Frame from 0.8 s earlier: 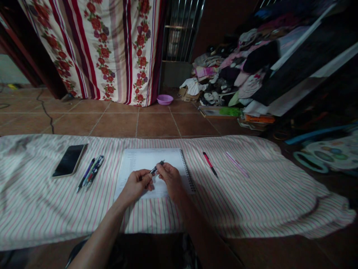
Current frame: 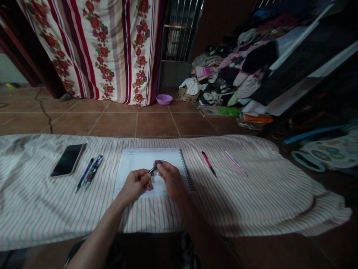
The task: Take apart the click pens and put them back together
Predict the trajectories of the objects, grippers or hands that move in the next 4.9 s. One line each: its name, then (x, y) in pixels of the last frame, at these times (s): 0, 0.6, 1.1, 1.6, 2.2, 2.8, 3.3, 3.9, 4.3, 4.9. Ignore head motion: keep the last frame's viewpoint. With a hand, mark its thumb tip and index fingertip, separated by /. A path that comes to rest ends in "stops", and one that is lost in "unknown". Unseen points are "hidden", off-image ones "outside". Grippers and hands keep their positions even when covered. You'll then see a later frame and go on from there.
black pen grip section: (159, 164) (159, 163) (158, 163) (158, 163) (157, 161) (159, 163) (162, 160) (170, 156) (170, 160) (166, 161)
left hand: (155, 175)/(153, 180) (154, 174)/(154, 179) (154, 174)/(153, 179) (154, 174)/(152, 179) (151, 173)/(152, 172) (152, 174)/(153, 174) (152, 175)/(153, 174) (147, 175)/(148, 173) (147, 174)/(147, 172) (148, 177)/(149, 177)
right hand: (158, 164)/(155, 163) (157, 165)/(155, 165) (158, 164)/(155, 162) (157, 164)/(155, 163) (156, 164)/(155, 167) (156, 165)/(156, 167) (160, 163)/(158, 160) (172, 158)/(173, 154) (173, 157)/(172, 158) (169, 159)/(167, 160)

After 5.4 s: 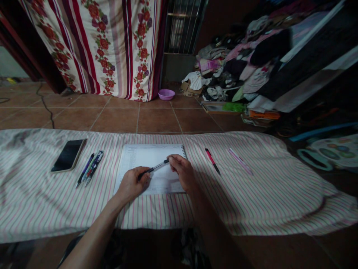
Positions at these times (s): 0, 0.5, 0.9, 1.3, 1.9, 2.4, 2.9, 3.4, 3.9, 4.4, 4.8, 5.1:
left hand: (149, 175)/(152, 174) (149, 174)/(152, 173) (147, 174)/(152, 172) (147, 174)/(151, 171) (146, 171)/(150, 166) (146, 169)/(149, 163) (147, 170)/(151, 166) stops

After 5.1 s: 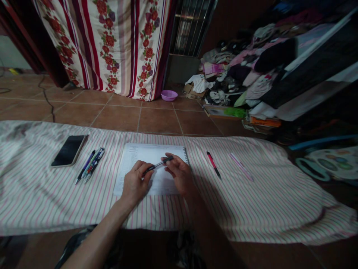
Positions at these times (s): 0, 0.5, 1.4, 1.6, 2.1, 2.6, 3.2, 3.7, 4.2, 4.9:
black pen grip section: (168, 159) (167, 159) (166, 160) (166, 160) (164, 159) (164, 159) (166, 160) (166, 161) (168, 162) (175, 156)
right hand: (167, 161)/(166, 155) (165, 162)/(163, 162) (163, 162)/(161, 166) (163, 162)/(162, 165) (164, 161)/(160, 162) (161, 162)/(159, 164) (162, 163)/(161, 163) (163, 162)/(161, 161) (165, 160)/(163, 161) (175, 154)/(174, 152)

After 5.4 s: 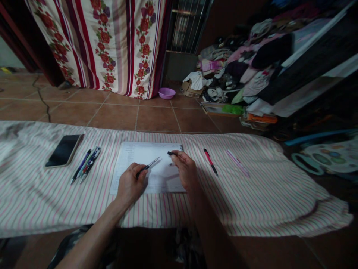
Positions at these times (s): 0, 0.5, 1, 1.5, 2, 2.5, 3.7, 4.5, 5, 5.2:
black pen grip section: (171, 154) (167, 156) (165, 159) (165, 161) (164, 160) (164, 159) (161, 162) (163, 161) (160, 159) (159, 159)
left hand: (145, 170)/(147, 169) (146, 171)/(149, 169) (147, 171)/(149, 170) (146, 172)/(149, 170) (145, 171)/(148, 168) (148, 171)/(150, 167) (148, 171)/(151, 169) (151, 171)/(152, 167) (153, 170)/(154, 170) (154, 170)/(154, 174)
right hand: (172, 156)/(172, 152) (171, 156)/(170, 150) (168, 159)/(167, 151) (168, 159)/(167, 152) (168, 159)/(167, 153) (167, 160)/(166, 155) (161, 163)/(160, 162) (157, 163)/(157, 164) (158, 163)/(153, 162) (158, 162)/(154, 159)

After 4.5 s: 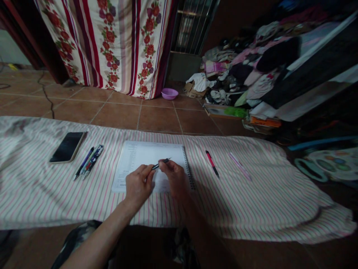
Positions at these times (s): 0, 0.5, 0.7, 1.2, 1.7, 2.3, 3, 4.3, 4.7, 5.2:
black click pen barrel: (154, 167) (152, 168) (151, 168) (152, 167) (153, 168) (152, 168) (151, 174) (153, 170) stops
left hand: (153, 170)/(154, 167) (155, 169)/(156, 170) (156, 169)/(156, 173) (153, 169)/(155, 168) (156, 170)/(157, 170) (157, 170)/(157, 174) (155, 170)/(157, 177) (158, 171)/(157, 179) stops

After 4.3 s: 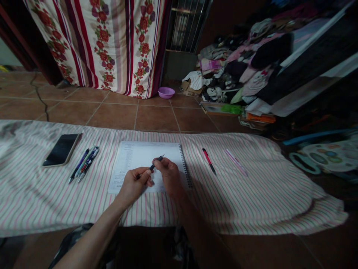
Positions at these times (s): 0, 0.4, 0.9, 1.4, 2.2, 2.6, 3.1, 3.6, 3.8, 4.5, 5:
black pen grip section: (159, 159) (157, 159) (159, 159) (152, 158) (153, 161) stops
left hand: (154, 170)/(153, 179) (154, 169)/(154, 178) (153, 171)/(152, 181) (149, 169)/(148, 179) stops
right hand: (155, 161)/(154, 164) (158, 162)/(155, 162) (156, 162)/(152, 160) (156, 161)/(150, 159) (149, 164)/(148, 163) (150, 165)/(146, 165) (152, 162)/(147, 163) stops

